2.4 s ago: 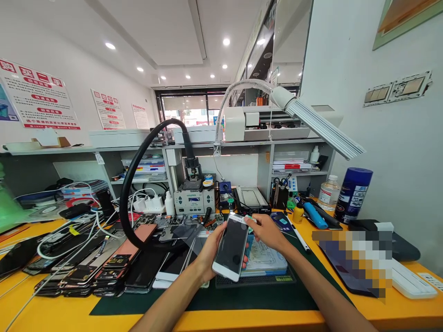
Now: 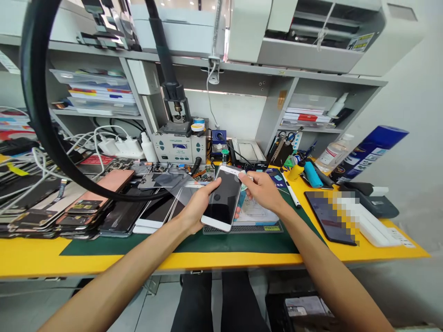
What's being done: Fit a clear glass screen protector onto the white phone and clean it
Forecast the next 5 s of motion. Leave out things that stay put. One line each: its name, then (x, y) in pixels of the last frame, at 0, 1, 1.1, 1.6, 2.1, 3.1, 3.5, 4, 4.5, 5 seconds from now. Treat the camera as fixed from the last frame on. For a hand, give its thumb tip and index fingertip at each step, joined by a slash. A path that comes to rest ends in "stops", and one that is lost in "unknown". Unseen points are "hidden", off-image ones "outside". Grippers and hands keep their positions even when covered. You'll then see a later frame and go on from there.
white smartphone: (223, 198) (212, 187) (210, 186) (203, 182) (203, 183) (201, 183) (199, 181) (203, 180) (209, 177) (220, 177)
small white and green cleaning wipe: (242, 174) (225, 199) (225, 201) (219, 204) (221, 199) (208, 203) (201, 202) (198, 207) (201, 202) (209, 190)
left hand: (222, 179)/(235, 189) (206, 172)/(214, 181) (203, 172)/(213, 178) (195, 169)/(207, 168) (189, 168)/(211, 168) (185, 167)/(210, 169) (180, 164)/(207, 166) (184, 164)/(212, 165) (190, 164)/(220, 167) (198, 167)/(220, 165)
right hand: (240, 173)/(252, 189) (220, 193)/(237, 208) (219, 195)/(236, 210) (216, 199)/(234, 213) (217, 202)/(239, 207) (219, 208)/(211, 209) (217, 218)/(203, 209) (217, 221)/(199, 213) (225, 212)/(202, 203) (236, 206)/(209, 194)

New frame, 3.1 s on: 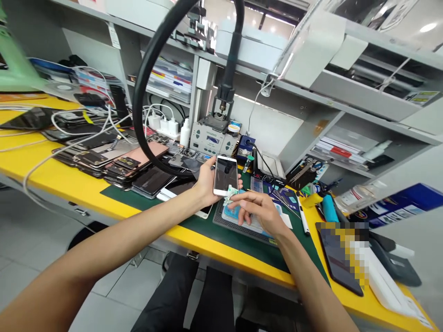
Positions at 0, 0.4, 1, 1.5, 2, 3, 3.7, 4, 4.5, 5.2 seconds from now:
white smartphone: (226, 176) (226, 173) (232, 174) (238, 173) (248, 176) hidden (251, 186) stops
small white and green cleaning wipe: (231, 195) (226, 191) (223, 194) (227, 191) (239, 183) (259, 170) (265, 165) (266, 165) stops
left hand: (217, 158)/(238, 167) (215, 153)/(237, 163) (220, 155)/(243, 163) (227, 156)/(250, 167) (234, 160)/(249, 166) unknown
right hand: (240, 202)/(231, 201) (237, 210)/(225, 198) (238, 212)/(222, 199) (246, 206)/(226, 192) (260, 204)/(236, 186) (298, 195)/(264, 167) (307, 188)/(272, 162) (308, 184)/(272, 164) (304, 182)/(273, 165) (298, 180)/(275, 166)

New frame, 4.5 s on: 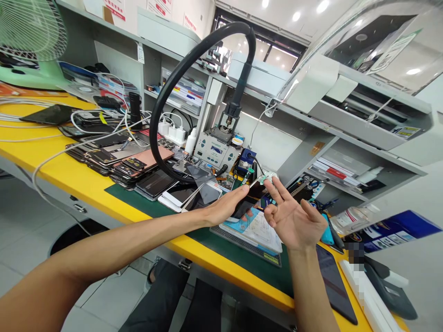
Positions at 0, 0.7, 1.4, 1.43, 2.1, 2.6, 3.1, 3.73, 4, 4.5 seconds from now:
small white and green cleaning wipe: (267, 179) (268, 180) (269, 182) (269, 182) (269, 182) (270, 182) (272, 183) (272, 183) (272, 183) (271, 188)
right hand: (300, 197)/(272, 179) (295, 195)/(274, 180) (291, 195)/(276, 181) (291, 195)/(275, 181) (289, 194)/(275, 182) (288, 194)/(275, 183) (286, 195)/(276, 185) (282, 196)/(275, 188) (282, 197)/(274, 189) (271, 198)/(271, 198)

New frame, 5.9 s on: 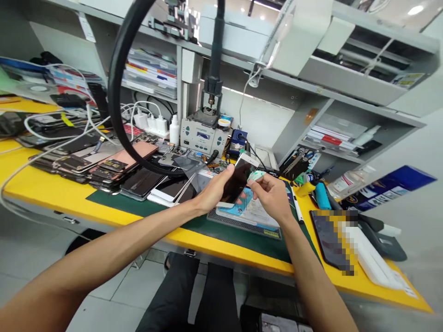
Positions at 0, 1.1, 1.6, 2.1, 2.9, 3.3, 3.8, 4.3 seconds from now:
white smartphone: (237, 181) (231, 181) (225, 177) (221, 173) (225, 171) stops
small white and green cleaning wipe: (255, 177) (246, 184) (242, 191) (241, 193) (240, 185) (233, 183) (229, 181) (223, 184)
left hand: (233, 164)/(249, 184) (227, 165)/(241, 165) (221, 161)/(237, 162) (216, 159)/(231, 157) (222, 158)/(237, 162) (221, 157)/(233, 161) (222, 155)/(235, 163) (228, 155)/(235, 165)
right hand: (249, 181)/(255, 190) (243, 192)/(250, 200) (239, 201)/(246, 209) (238, 203)/(244, 209) (244, 193)/(238, 190) (235, 195)/(232, 189) (228, 192)/(228, 192) (222, 198)/(218, 187)

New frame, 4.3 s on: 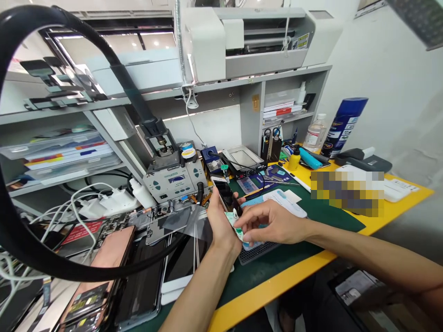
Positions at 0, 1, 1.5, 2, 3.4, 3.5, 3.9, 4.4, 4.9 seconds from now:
white smartphone: (228, 203) (240, 197) (248, 200) (248, 203) (240, 199) (240, 199) (238, 198) (234, 196) (225, 191)
small white and green cleaning wipe: (235, 222) (244, 194) (247, 165) (245, 164) (256, 168) (256, 168) (253, 170) (250, 175) (241, 194)
left hand: (217, 187)/(231, 190) (222, 188)/(235, 179) (251, 188)/(256, 184) (245, 182)/(259, 189) (227, 181)/(253, 179) (227, 181)/(252, 179) (226, 180)/(251, 178) (221, 178)/(243, 177) (211, 177)/(230, 177)
right hand: (246, 240)/(233, 230) (247, 212)/(242, 209) (247, 179)/(242, 176) (242, 162)/(241, 165) (257, 161)/(252, 165) (256, 161)/(253, 166) (254, 162)/(255, 169) (251, 171)/(254, 174) (241, 190)/(246, 191)

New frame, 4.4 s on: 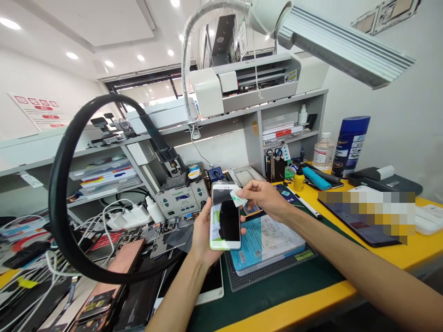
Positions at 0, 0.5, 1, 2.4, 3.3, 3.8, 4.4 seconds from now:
white smartphone: (225, 216) (218, 211) (216, 211) (206, 208) (205, 205) (203, 210) (204, 212)
small white and green cleaning wipe: (238, 196) (231, 214) (230, 217) (226, 238) (224, 234) (224, 230) (222, 234)
left hand: (213, 198)/(234, 198) (207, 197)/(223, 198) (202, 196)/(222, 191) (189, 196)/(213, 190) (189, 195)/(214, 189) (188, 202)/(207, 195) (189, 203)/(205, 200)
right hand: (238, 193)/(245, 195) (230, 210)/(238, 212) (228, 212)/(237, 215) (222, 233)/(234, 232) (221, 229)/(232, 229) (222, 225)/(232, 224) (225, 231)/(212, 222)

